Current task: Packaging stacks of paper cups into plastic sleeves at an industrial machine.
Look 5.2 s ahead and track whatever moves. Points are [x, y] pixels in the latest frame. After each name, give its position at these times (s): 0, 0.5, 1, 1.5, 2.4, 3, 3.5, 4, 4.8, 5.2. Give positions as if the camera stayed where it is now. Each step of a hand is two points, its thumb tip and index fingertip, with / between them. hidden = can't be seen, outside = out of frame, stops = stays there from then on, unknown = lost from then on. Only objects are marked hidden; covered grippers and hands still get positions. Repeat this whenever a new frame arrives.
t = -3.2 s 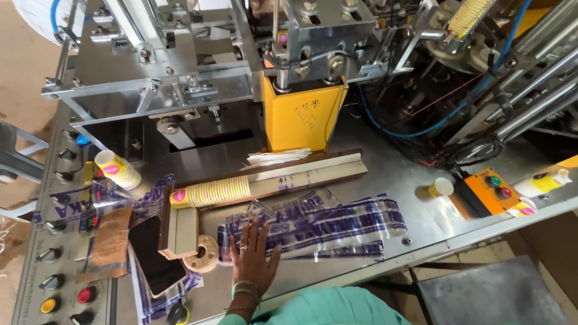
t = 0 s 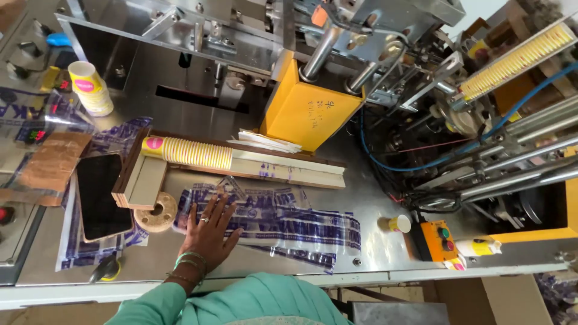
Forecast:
long yellow paper cup stack: [188, 153] [188, 153] [188, 153] [188, 153] [188, 153] [188, 153] [188, 153] [199, 159] [206, 160] [206, 160]
yellow paper cup stack: [517, 61] [517, 61] [517, 61] [530, 59] [377, 123] [273, 166] [269, 169] [286, 170] [308, 177] [308, 177]
clear plastic sleeve with purple print: [271, 226] [271, 226] [271, 226] [271, 226] [271, 226] [271, 226] [271, 226] [271, 226] [255, 209] [257, 208]
left hand: [238, 232]/[233, 201] [238, 233]/[232, 205] [236, 233]/[231, 202] [237, 231]/[231, 204] [236, 227]/[226, 200] [234, 233]/[227, 206] [229, 224]/[225, 203] [265, 176]/[263, 162] [196, 208]/[192, 197] [170, 193]/[177, 189]

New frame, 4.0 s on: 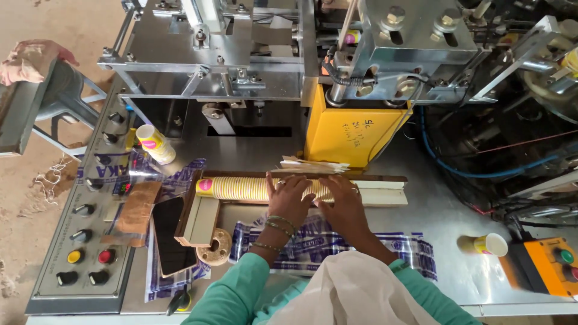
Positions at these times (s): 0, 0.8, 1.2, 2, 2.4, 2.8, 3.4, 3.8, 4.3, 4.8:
yellow paper cup stack: [332, 190] [361, 191] stops
clear plastic sleeve with purple print: [330, 248] [307, 231] [303, 238] [401, 268] [379, 268] [382, 269] [386, 270] [387, 271] [325, 295] [326, 304]
left hand: [312, 196]/[309, 182] [252, 234]/[248, 224] [226, 225]/[232, 220] [299, 280]/[298, 273] [264, 259]/[265, 259] [259, 257]/[256, 263] [264, 262]/[267, 262] [271, 258]/[253, 271] [333, 295]/[303, 289] [323, 291]/[299, 290]
right hand: [316, 203]/[323, 180] [342, 223]/[352, 221] [375, 228]/[373, 217] [538, 283]/[525, 268] [526, 274]/[515, 267] [531, 274]/[519, 266] [531, 274]/[525, 270] [525, 279]/[518, 276] [334, 288]/[340, 274] [340, 285]/[350, 285]

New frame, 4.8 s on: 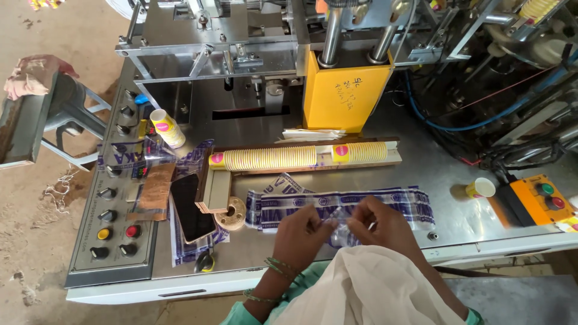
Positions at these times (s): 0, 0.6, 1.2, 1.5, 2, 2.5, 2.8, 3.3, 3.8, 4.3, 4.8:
long yellow paper cup stack: [263, 159] [263, 159] [263, 159] [269, 157] [303, 175] [307, 172] [318, 184] [320, 208] [333, 151] [352, 202] [458, 233]
clear plastic sleeve with purple print: [340, 230] [314, 226] [263, 190] [272, 193] [274, 195] [276, 91] [286, 110] [297, 189] [333, 150] [354, 194] [457, 232]
left hand: [336, 226]/[315, 229] [303, 202]/[302, 201] [218, 166]/[219, 168] [238, 171]/[232, 176] [277, 168]/[274, 168] [259, 78]/[263, 74] [295, 140]/[300, 127] [341, 218]/[338, 213] [406, 281]/[408, 235] [377, 208]/[376, 187] [345, 181]/[358, 179]
right hand: [349, 221]/[358, 221] [341, 228]/[352, 231] [329, 189]/[331, 182] [313, 173]/[321, 157] [302, 170]/[306, 145] [300, 161]/[293, 116] [318, 188]/[313, 156] [362, 251]/[358, 214] [361, 198]/[366, 178] [404, 229]/[393, 220] [381, 199]/[371, 188]

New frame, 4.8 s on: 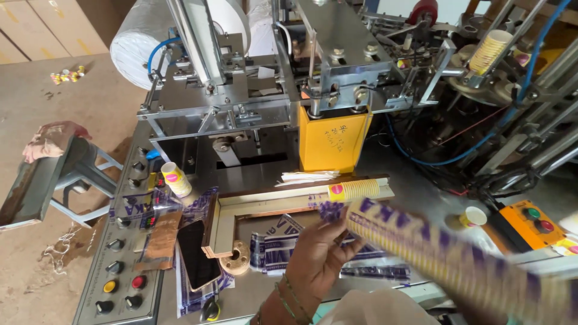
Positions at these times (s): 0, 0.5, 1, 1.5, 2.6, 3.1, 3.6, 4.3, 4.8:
long yellow paper cup stack: [447, 257] [340, 252] [351, 254] [354, 256] [368, 250] [284, 286] [286, 287] outside outside
yellow paper cup stack: [354, 190] [354, 190] [354, 190] [354, 190] [354, 190] [354, 190] [282, 200] [253, 195] [253, 195]
clear plastic sleeve with purple print: [447, 257] [341, 242] [348, 245] [355, 252] [367, 247] [284, 286] [286, 287] outside outside
left hand: [343, 215]/[354, 213] [363, 231]/[359, 221] [333, 228]/[335, 212] [331, 238]/[336, 239] [361, 245]/[353, 247] [353, 291]/[348, 257] [335, 281]/[318, 247] [286, 318]/[257, 296] outside
right hand: [378, 232]/[368, 222] [373, 220]/[367, 220] [351, 232]/[358, 220] [353, 220]/[347, 212] [368, 234]/[370, 225] [416, 187]/[432, 197] [346, 217]/[353, 202] [355, 176]/[353, 183] unknown

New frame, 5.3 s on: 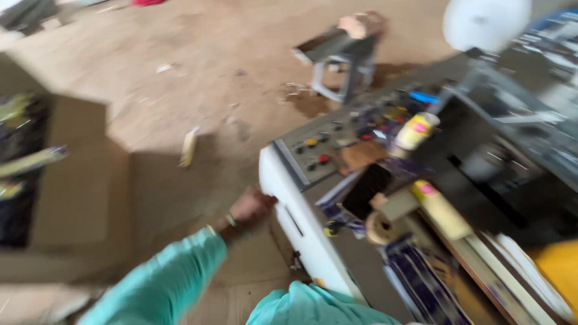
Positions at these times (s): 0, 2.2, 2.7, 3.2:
right hand: [557, 290]/[561, 294] outside outside outside

